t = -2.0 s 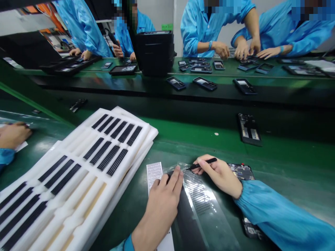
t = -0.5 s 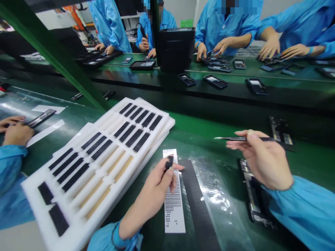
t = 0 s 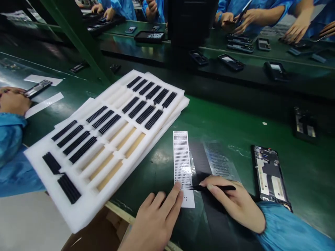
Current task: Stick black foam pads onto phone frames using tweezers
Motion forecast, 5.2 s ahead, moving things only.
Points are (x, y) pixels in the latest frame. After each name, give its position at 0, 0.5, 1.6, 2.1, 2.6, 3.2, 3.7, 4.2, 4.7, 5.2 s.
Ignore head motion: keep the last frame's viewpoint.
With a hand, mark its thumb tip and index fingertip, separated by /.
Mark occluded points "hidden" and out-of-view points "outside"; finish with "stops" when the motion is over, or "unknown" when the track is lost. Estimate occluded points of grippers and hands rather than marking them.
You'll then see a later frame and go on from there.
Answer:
black tweezers: (212, 188) (210, 187) (297, 148) (298, 150) (306, 141) (310, 146) (311, 144) (301, 143) (297, 144) (300, 144)
open black phone frame: (270, 178) (270, 178) (270, 178) (271, 174) (272, 173) (266, 172) (277, 176) (272, 175) stops
right hand: (211, 187)/(203, 188) (207, 187)/(199, 188) (293, 143)/(273, 151) (292, 147)/(279, 145) (324, 135)/(293, 136) (318, 137)/(296, 139) (329, 137)/(294, 138) (307, 136)/(281, 144) (297, 137)/(277, 141) (298, 136)/(281, 144)

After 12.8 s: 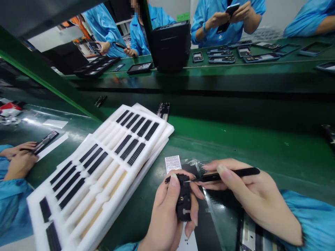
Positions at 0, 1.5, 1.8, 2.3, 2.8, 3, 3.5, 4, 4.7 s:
black tweezers: (225, 175) (219, 161) (222, 152) (219, 154) (243, 179) (243, 181) (245, 185) (256, 203) (301, 134)
bunch of small black plastic parts: (183, 197) (189, 238) (193, 213) (198, 184) (195, 181) (199, 187) (199, 186) (197, 188) (160, 185)
left hand: (174, 174)/(192, 178) (173, 228)/(188, 207) (182, 186)/(196, 167) (183, 182)/(195, 164) (200, 183)/(205, 180) (204, 192)/(210, 193) (204, 195)/(207, 182) (199, 190)/(200, 180) (168, 189)/(162, 167)
right hand: (216, 168)/(203, 175) (211, 158)/(208, 166) (217, 146)/(213, 154) (213, 150)/(208, 157) (238, 170)/(225, 179) (233, 172)/(222, 182) (238, 177)/(224, 185) (243, 198)/(227, 196) (273, 134)/(262, 136)

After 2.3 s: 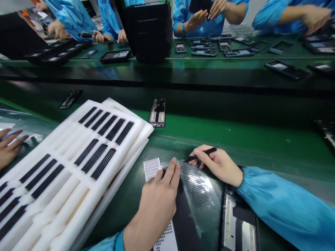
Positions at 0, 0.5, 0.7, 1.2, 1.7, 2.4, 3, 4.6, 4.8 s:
black tweezers: (200, 155) (224, 192) (224, 194) (226, 198) (240, 229) (283, 134) (193, 241) (269, 179) (271, 181)
bunch of small black plastic parts: (180, 188) (172, 195) (176, 203) (176, 204) (174, 205) (132, 201) hidden hidden outside
left hand: (164, 188)/(177, 166) (177, 198)/(184, 191) (181, 211)/(188, 210) (180, 217)/(185, 197) (175, 208)/(178, 194) (142, 205)/(137, 178) outside/(167, 247) unknown
right hand: (194, 152)/(190, 158) (218, 182)/(205, 192) (213, 184)/(201, 194) (218, 190)/(204, 198) (224, 219)/(206, 221) (254, 135)/(242, 137) (191, 243)/(180, 249) (264, 174)/(245, 179) (264, 174)/(245, 181)

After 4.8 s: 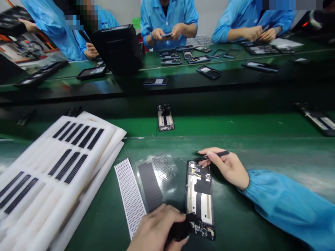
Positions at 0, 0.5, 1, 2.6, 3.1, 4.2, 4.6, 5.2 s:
black tweezers: (213, 156) (243, 156) hidden hidden hidden (146, 171) (147, 173) (178, 134)
bunch of small black plastic parts: (181, 229) hidden hidden hidden (136, 217) (119, 201) (121, 202) (112, 189)
open black phone frame: (200, 199) (201, 195) (205, 193) (187, 129) stops
open black phone frame: (165, 117) (165, 117) (165, 117) (177, 112) (198, 195) stops
left hand: (179, 233)/(186, 223) (193, 232)/(202, 223) (200, 238)/(208, 225) unknown
right hand: (206, 152)/(200, 161) (235, 154)/(224, 152) outside/(212, 226) (169, 119)/(186, 112) (184, 155)/(184, 163) (141, 167)/(138, 170) (143, 169)/(138, 171) (171, 138)/(170, 142)

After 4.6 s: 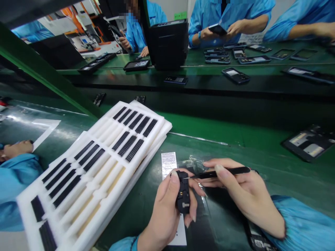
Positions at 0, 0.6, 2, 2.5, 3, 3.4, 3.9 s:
black tweezers: (219, 174) (250, 141) (286, 188) (296, 208) (282, 139) (198, 242) (197, 222)
bunch of small black plastic parts: (183, 192) (168, 176) (220, 193) (229, 216) (163, 207) hidden hidden
left hand: (175, 172)/(192, 177) (173, 168)/(172, 164) (223, 194)/(234, 195) (232, 214)/(251, 226) (171, 217)/(166, 188) outside outside/(175, 229)
right hand: (215, 168)/(201, 168) (241, 143)/(231, 146) (277, 174)/(262, 192) (290, 198)/(268, 208) (275, 138)/(259, 148) (193, 242)/(187, 247) (196, 221)/(188, 222)

